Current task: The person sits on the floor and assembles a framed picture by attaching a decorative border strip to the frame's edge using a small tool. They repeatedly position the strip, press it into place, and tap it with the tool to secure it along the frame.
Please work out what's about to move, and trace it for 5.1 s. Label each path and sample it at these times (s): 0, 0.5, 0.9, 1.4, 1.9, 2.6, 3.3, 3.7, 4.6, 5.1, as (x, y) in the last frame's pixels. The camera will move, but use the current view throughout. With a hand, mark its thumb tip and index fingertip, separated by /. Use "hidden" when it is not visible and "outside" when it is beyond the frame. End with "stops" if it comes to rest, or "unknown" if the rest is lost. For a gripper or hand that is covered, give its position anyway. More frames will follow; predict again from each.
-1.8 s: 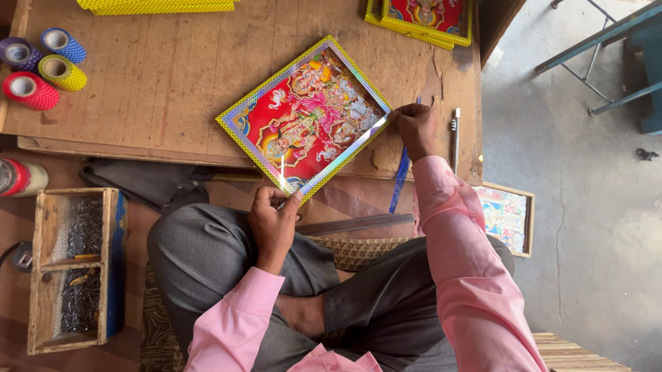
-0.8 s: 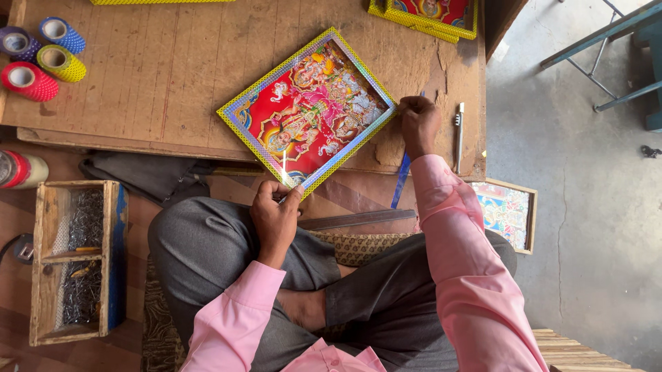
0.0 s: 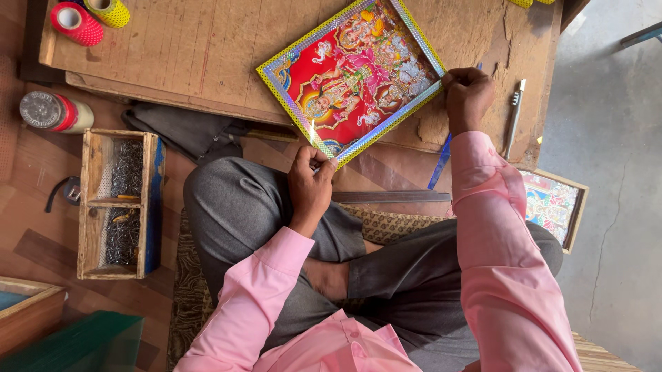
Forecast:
long blue blade tool: (443, 157) (443, 157) (443, 157) (443, 157) (458, 125) (372, 116) (314, 136) (314, 135) (470, 116) (476, 112)
small roll of shiny silver tape: (316, 163) (316, 164) (316, 162) (316, 158) (317, 143) hidden hidden hidden hidden hidden
left hand: (334, 159)/(323, 159) (335, 159)/(323, 158) (335, 158)/(322, 153) (335, 154)/(322, 148) (334, 141)/(321, 135) (334, 139)/(327, 134) (330, 144)/(328, 134) (330, 144)/(331, 134) (344, 141)/(335, 153) (334, 144)/(326, 149)
right hand: (448, 77)/(450, 72) (448, 77)/(450, 74) (444, 79)/(452, 76) (346, 141)/(393, 113) (438, 130)/(459, 133) (382, 142)/(381, 139) (348, 153)/(346, 139) (346, 155)/(345, 139) (460, 130)/(479, 127) (474, 93)/(441, 91)

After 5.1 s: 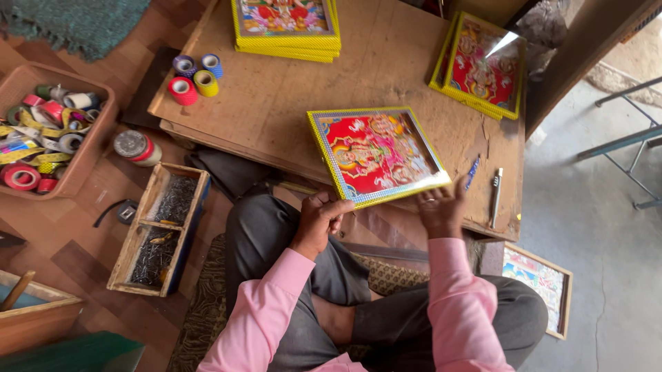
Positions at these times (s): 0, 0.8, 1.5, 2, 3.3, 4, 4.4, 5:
yellow-framed deity picture: (378, 155) (349, 52) (280, 20) stops
yellow-framed deity picture: (486, 65) (486, 65) (486, 65) (486, 65) (382, 153) (371, 149) (359, 139) (372, 146)
small roll of shiny silver tape: hidden (345, 207) (339, 224) (377, 165) hidden hidden (299, 204) (358, 225)
left hand: (348, 203)/(340, 207) (351, 185)/(352, 196) (348, 204)/(348, 212) (393, 144)/(386, 139) unknown
right hand: (464, 178)/(436, 175) (387, 99)/(386, 90) (345, 94)/(343, 93) (512, 126)/(510, 130) (380, 151)/(378, 150) (379, 167)/(400, 151) (386, 176)/(397, 170) (376, 224)/(368, 219)

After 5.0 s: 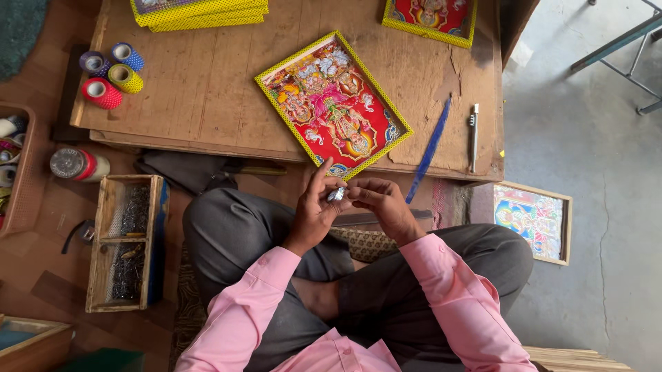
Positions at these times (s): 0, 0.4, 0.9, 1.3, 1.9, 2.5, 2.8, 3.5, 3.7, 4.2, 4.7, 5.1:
yellow-framed deity picture: (333, 107) (333, 107) (333, 107) (333, 107) (333, 107) (333, 107) (330, 109) (331, 110) (332, 108) (332, 108) (324, 111) (315, 107)
small roll of shiny silver tape: (336, 194) (337, 197) (339, 193) (317, 189) (317, 192) (317, 191) (321, 188) (321, 188) (321, 186) hidden hidden hidden
left hand: (348, 203)/(329, 160) (352, 206)/(335, 163) (350, 200)/(341, 200) (333, 182)/(324, 193) (335, 184)/(323, 185) (335, 184)/(326, 186) (337, 182)/(329, 190) (337, 184)/(328, 187) (337, 183)/(324, 179) (329, 177)/(313, 163) (321, 174)/(306, 165) (308, 173)/(294, 162)
right hand: (355, 190)/(347, 186) (354, 192)/(347, 190) (350, 188)/(348, 191) (405, 137)/(406, 138) (411, 136)/(413, 137) (411, 136)/(416, 135) (409, 134)/(415, 131) (410, 133)/(416, 130) (406, 136)/(422, 130) (347, 174)/(383, 154) (412, 161)/(419, 168) (411, 159)/(412, 155)

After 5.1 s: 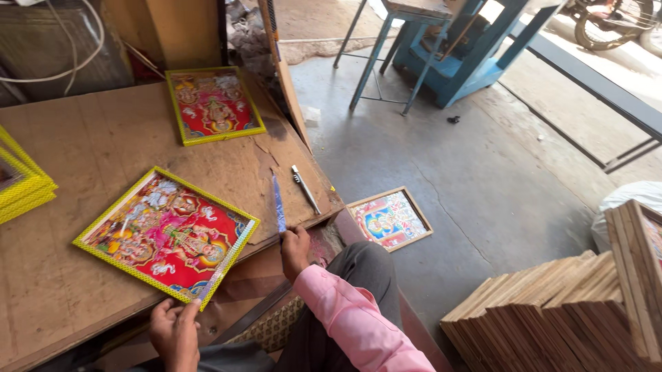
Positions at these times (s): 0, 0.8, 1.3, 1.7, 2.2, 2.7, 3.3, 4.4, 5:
yellow-framed deity picture: (168, 236) (193, 225) (191, 225) (190, 224) (190, 224) (190, 225) (210, 218) (197, 231) (186, 233)
long blue blade tool: (280, 212) (175, 287) (167, 296) (166, 296) (167, 297) (291, 205) (275, 218) stops
small roll of shiny silver tape: hidden hidden hidden hidden (206, 308) (218, 306) (233, 303) (216, 308) (230, 298)
left hand: (196, 299)/(177, 297) (213, 292)/(202, 286) (211, 293)/(200, 286) (210, 292)/(200, 288) (196, 293)/(196, 286) (219, 288)/(216, 303) (224, 279)/(238, 282) (208, 303)/(197, 288) (243, 298)/(207, 274)
right hand: (283, 227)/(282, 223) (240, 294)/(231, 276) (234, 296)/(224, 282) (233, 296)/(224, 284) (233, 299)/(223, 283) (303, 210)/(309, 200) (250, 255)/(247, 250) (265, 207)/(268, 195) (244, 284)/(236, 284)

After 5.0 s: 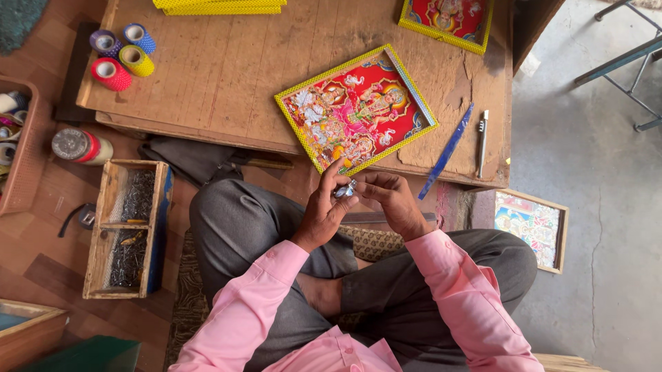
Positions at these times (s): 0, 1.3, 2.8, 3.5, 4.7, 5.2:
long blue blade tool: (446, 152) (446, 152) (446, 152) (446, 152) (449, 156) (336, 148)
small roll of shiny silver tape: (344, 190) (311, 191) (311, 186) (315, 183) (318, 175) hidden
left hand: (355, 198)/(341, 158) (328, 182)/(316, 201) (329, 183)/(317, 180) (329, 182)/(311, 169) (334, 172)/(315, 162) (331, 170)/(317, 158)
right hand: (362, 187)/(354, 182) (433, 127)/(433, 129) (435, 127)/(437, 122) (434, 126)/(442, 126) (438, 158)/(450, 156) (358, 181)/(358, 166)

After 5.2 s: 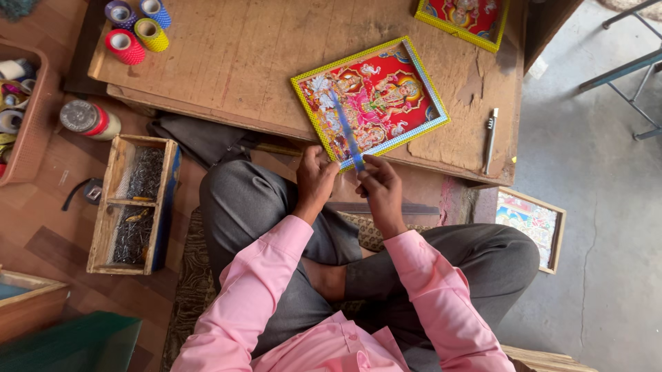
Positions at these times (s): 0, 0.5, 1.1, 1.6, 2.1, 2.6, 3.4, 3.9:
yellow-framed deity picture: (369, 103) (370, 104) (371, 102) (370, 104) (368, 103) (377, 104) (348, 92) (348, 92)
long blue blade tool: (348, 136) (332, 144) (332, 143) (340, 146) (466, 143) stops
small roll of shiny silver tape: hidden hidden hidden (319, 169) (323, 171) (329, 173) (355, 174) (352, 179)
left hand: (336, 160)/(323, 148) (333, 162)/(326, 152) (335, 161)/(327, 154) (318, 154)/(321, 148) (344, 166)/(334, 175) (330, 149)/(328, 147) (365, 184)/(349, 139) (368, 190)/(351, 145)
right hand: (363, 172)/(364, 157) (349, 175)/(348, 162) (349, 176)/(349, 162) (357, 173)/(356, 156) (453, 158)/(476, 155) (372, 161)/(373, 151) (386, 168)/(379, 162) (367, 174)/(364, 175)

